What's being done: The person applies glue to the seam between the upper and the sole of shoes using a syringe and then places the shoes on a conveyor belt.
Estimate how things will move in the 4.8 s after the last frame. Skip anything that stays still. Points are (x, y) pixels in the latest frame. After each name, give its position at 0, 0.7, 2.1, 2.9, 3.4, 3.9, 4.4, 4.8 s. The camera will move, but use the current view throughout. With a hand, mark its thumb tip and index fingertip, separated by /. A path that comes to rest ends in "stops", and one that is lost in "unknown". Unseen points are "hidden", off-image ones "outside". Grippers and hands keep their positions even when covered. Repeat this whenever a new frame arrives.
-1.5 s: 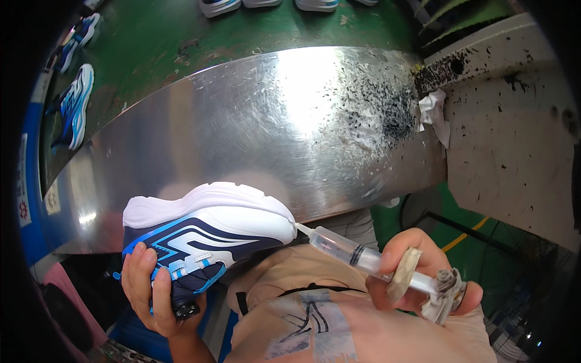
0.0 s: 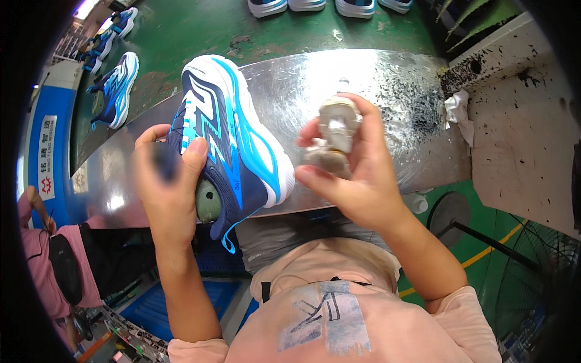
glue syringe with taped grip: (338, 123) (292, 116) (405, 152) (395, 145) (421, 179) (448, 147) (409, 155) (407, 161)
navy and blue sneaker with white sole: (231, 145) (220, 147) outside outside stops
navy and blue sneaker with white sole: (115, 89) (115, 89) (115, 89) (128, 94) (209, 140) (235, 172) (232, 165) (226, 183)
left hand: (198, 140)/(173, 130) (192, 143)/(173, 130) outside (114, 103)/(113, 96) (186, 236)/(146, 167) (220, 207)/(231, 171) (223, 202)/(232, 156) (225, 225)/(237, 195)
right hand: (298, 174)/(334, 95) (266, 169)/(286, 101) (365, 208)/(395, 152) (360, 195)/(387, 140) (410, 233)/(411, 163) (447, 184)/(439, 131) (386, 205)/(402, 138) (382, 216)/(402, 148)

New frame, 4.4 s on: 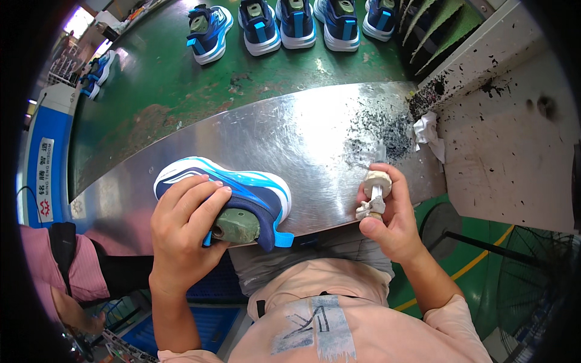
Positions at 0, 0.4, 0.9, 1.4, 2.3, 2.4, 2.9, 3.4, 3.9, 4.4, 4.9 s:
glue syringe with taped grip: (377, 181) (376, 186) (200, 157) (160, 181) (254, 249) (277, 255) (342, 238) (346, 241) (373, 219) (344, 252) (310, 172)
navy and blue sneaker with white sole: (227, 200) (223, 214) (219, 223) (227, 222) (219, 226) (219, 225) (233, 220) (243, 210) (281, 204) (292, 214) (251, 222)
left hand: (221, 230)/(227, 193) (223, 248)/(232, 224) (246, 265)/(250, 253) (257, 276)/(255, 261) (241, 265)/(245, 260) (240, 263)/(243, 256) (229, 253)/(233, 234) (224, 243)/(235, 208) (274, 224)/(256, 169) (288, 180)/(247, 153) (274, 259)/(271, 210)
right hand: (357, 226)/(372, 166) (355, 236)/(372, 175) (238, 6)/(179, 135) (141, 89)/(149, 176) (294, 293)/(269, 238) (350, 295)/(286, 246) (448, 233)/(332, 236) (426, 250)/(329, 238) (439, 231)/(345, 212) (378, 323)/(328, 245) (367, 139)/(309, 159)

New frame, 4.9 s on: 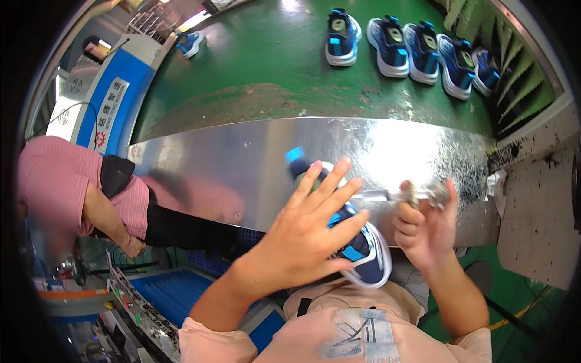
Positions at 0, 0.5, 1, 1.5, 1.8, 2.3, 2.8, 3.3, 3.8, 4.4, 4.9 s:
glue syringe with taped grip: (399, 195) (326, 224) (426, 256) (439, 264) (425, 267) (415, 251) (484, 199) (393, 191) (381, 184) (375, 183) (452, 176)
navy and blue sneaker with white sole: (343, 225) (298, 243) (310, 244) (318, 233) (326, 221) (334, 196) (306, 156) (326, 176) (319, 175) (321, 178) (344, 185)
left hand: (350, 263)/(366, 218) (302, 271)/(308, 272) (298, 271)/(294, 273) (302, 261)/(287, 247) (312, 248)/(293, 224) (313, 207)/(308, 163) (299, 153)/(280, 137) (311, 159)/(295, 146) (313, 161)/(292, 148) (309, 159)/(295, 149) (316, 235)/(318, 206)
right hand: (450, 178)/(403, 183) (375, 198)/(334, 224) (510, 259)/(422, 254) (503, 286)/(423, 260) (466, 328)/(414, 264) (440, 311)/(401, 247) (502, 235)/(477, 189) (357, 226)/(392, 180) (352, 215)/(378, 174) (347, 216)/(371, 171) (425, 191)/(445, 155)

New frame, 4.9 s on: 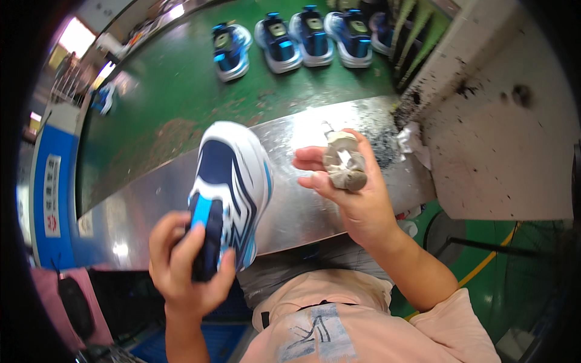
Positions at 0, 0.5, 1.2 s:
glue syringe with taped grip: (341, 152) (350, 158) (368, 199)
navy and blue sneaker with white sole: (227, 200) (282, 230) (264, 215)
left hand: (222, 252)/(201, 228) (246, 291)/(242, 272) (238, 259)/(239, 226)
right hand: (310, 179)/(331, 133) (323, 183)/(334, 141) (349, 256)/(358, 195)

